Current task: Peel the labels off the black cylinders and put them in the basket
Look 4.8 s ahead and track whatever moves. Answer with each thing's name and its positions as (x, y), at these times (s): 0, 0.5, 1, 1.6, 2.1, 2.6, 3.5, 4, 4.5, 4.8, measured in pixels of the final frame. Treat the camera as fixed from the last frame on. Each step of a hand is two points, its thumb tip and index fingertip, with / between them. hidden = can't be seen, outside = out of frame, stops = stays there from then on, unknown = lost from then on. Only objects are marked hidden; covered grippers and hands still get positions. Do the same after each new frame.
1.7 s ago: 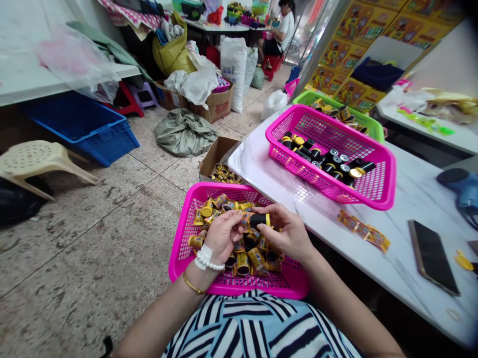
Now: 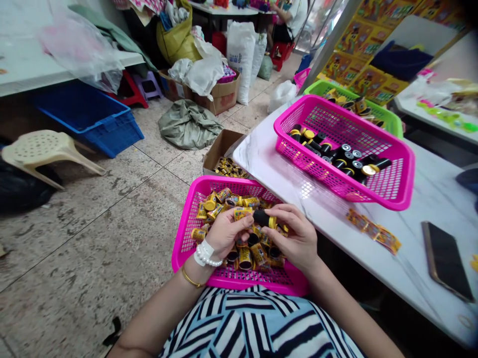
black cylinder with yellow cap: (264, 219) (270, 229) (268, 231) (265, 238) (264, 238) (263, 238) (264, 220) (264, 215) (261, 219) (265, 220)
yellow printed label sleeve: (244, 214) (244, 218) (239, 226) (252, 220) (252, 221) (249, 224) (243, 218) (247, 216) (248, 217) (254, 217)
left hand: (256, 216)/(252, 217) (251, 211)/(249, 226) (243, 210)/(242, 215) (238, 210)/(236, 209) (239, 215)/(240, 219) (243, 218)/(240, 222) (243, 215)/(238, 222) (247, 216)/(243, 218) (246, 214)/(242, 218) (249, 215)/(245, 213)
right hand: (265, 227)/(267, 212) (268, 217)/(264, 219) (260, 219)/(261, 224) (256, 223)/(260, 234) (258, 223)/(264, 238) (255, 226)/(257, 237) (263, 221)/(258, 212) (265, 220)/(271, 209) (259, 228)/(263, 216) (261, 231)/(269, 215)

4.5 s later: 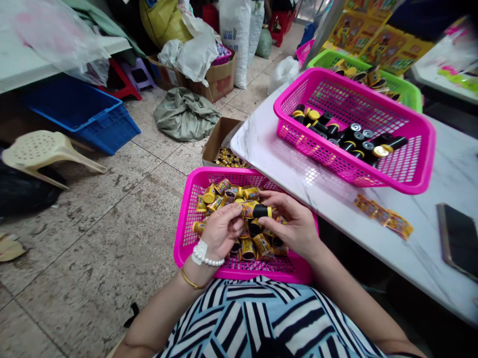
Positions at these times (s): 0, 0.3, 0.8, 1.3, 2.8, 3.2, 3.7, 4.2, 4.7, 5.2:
black cylinder with yellow cap: (261, 211) (266, 212) (301, 231) (316, 238) (284, 228) (277, 230) hidden hidden hidden hidden
yellow printed label sleeve: (248, 210) (254, 210) (281, 224) (308, 235) (281, 227) (274, 226) hidden hidden hidden hidden
yellow printed label sleeve: hidden hidden hidden hidden hidden hidden hidden (364, 195) (322, 194) (294, 187)
left hand: (246, 207)/(242, 211) (248, 208)/(245, 205) (297, 236)/(284, 213) (326, 240)/(312, 215) (286, 215)/(281, 219) (274, 223)/(270, 227) unknown
right hand: (260, 220)/(264, 208) (262, 224)/(270, 207) (306, 244)/(313, 223) (329, 252)/(341, 240) (291, 235)/(288, 223) (290, 234)/(289, 230) (437, 165)/(433, 174) (366, 195)/(363, 196) (318, 207)/(319, 199) (297, 182)/(293, 199)

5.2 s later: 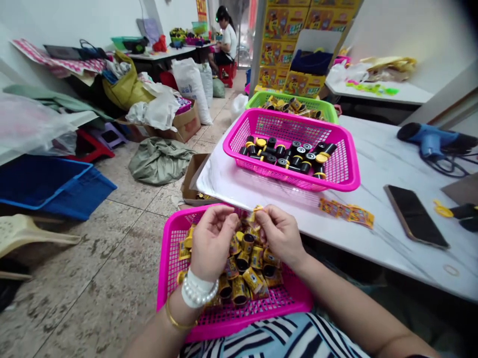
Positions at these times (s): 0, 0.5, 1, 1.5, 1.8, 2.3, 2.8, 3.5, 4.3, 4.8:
yellow printed label sleeve: (255, 216) (240, 232) (236, 234) (230, 237) (227, 243) (229, 228) (224, 222) (230, 222) (229, 228) (238, 228)
black cylinder with yellow cap: hidden hidden hidden hidden hidden hidden (311, 154) (244, 216) (240, 227) (241, 228)
left hand: (242, 217)/(239, 215) (230, 238)/(234, 231) (221, 240)/(231, 239) (227, 238)/(225, 237) (225, 240)/(225, 242) (228, 230)/(228, 232) (225, 221)/(221, 218) (229, 224)/(228, 223) (239, 230)/(239, 225) (237, 227)/(239, 223)
right hand: (255, 211)/(259, 226) (243, 230)/(246, 242) (241, 229)/(244, 245) (226, 246)/(234, 256) (284, 162)/(286, 174) (304, 168)/(299, 163) (307, 165)/(304, 156) (246, 221)/(248, 210) (243, 239)/(240, 220) (249, 236)/(244, 221)

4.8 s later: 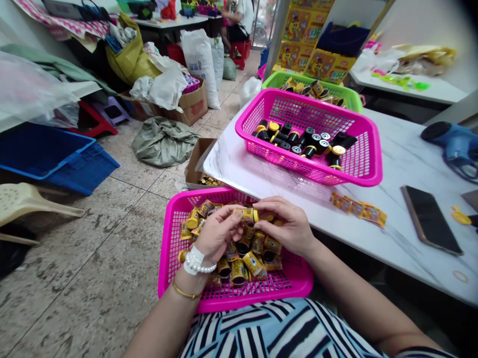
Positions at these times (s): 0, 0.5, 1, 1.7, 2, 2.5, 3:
yellow printed label sleeve: (245, 215) (243, 222) (248, 220) (246, 220) (246, 221) (247, 226) (252, 238)
black cylinder with yellow cap: (249, 215) (246, 222) (250, 220) (248, 220) (247, 221) (249, 227) (254, 240)
left hand: (245, 213)/(246, 210) (252, 219)/(251, 211) (259, 224)/(260, 213) (254, 227)/(255, 215) (258, 233)/(257, 206) (250, 219)/(246, 230) (250, 222)/(256, 233)
right hand: (257, 223)/(253, 208) (255, 228)/(254, 216) (256, 225)/(254, 219) (254, 228)/(254, 216) (254, 225)/(253, 216) (253, 228)/(250, 225) (259, 244)/(256, 233)

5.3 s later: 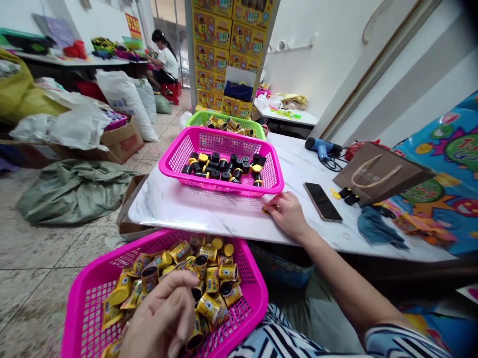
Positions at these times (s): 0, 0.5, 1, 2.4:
yellow printed label sleeve: (267, 209) (207, 260) (185, 274) (170, 276)
left hand: (191, 277)/(197, 279) (212, 263)/(209, 262) (170, 276)/(176, 276) (159, 291)/(162, 289)
right hand: (268, 205)/(268, 208) (210, 262)/(211, 254) (192, 263)/(200, 273) (179, 276)/(184, 281)

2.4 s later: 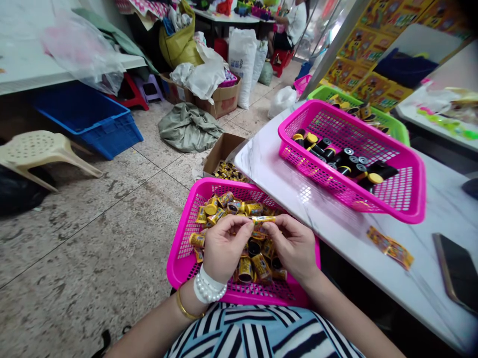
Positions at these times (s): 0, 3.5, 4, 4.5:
yellow printed label sleeve: (261, 219) hidden hidden (283, 228)
pink plastic basket: (350, 161) (358, 140) (361, 139) (385, 133)
right hand: (266, 224)/(265, 230) (411, 180)/(416, 172) (418, 171)/(422, 164) (376, 169)/(372, 166)

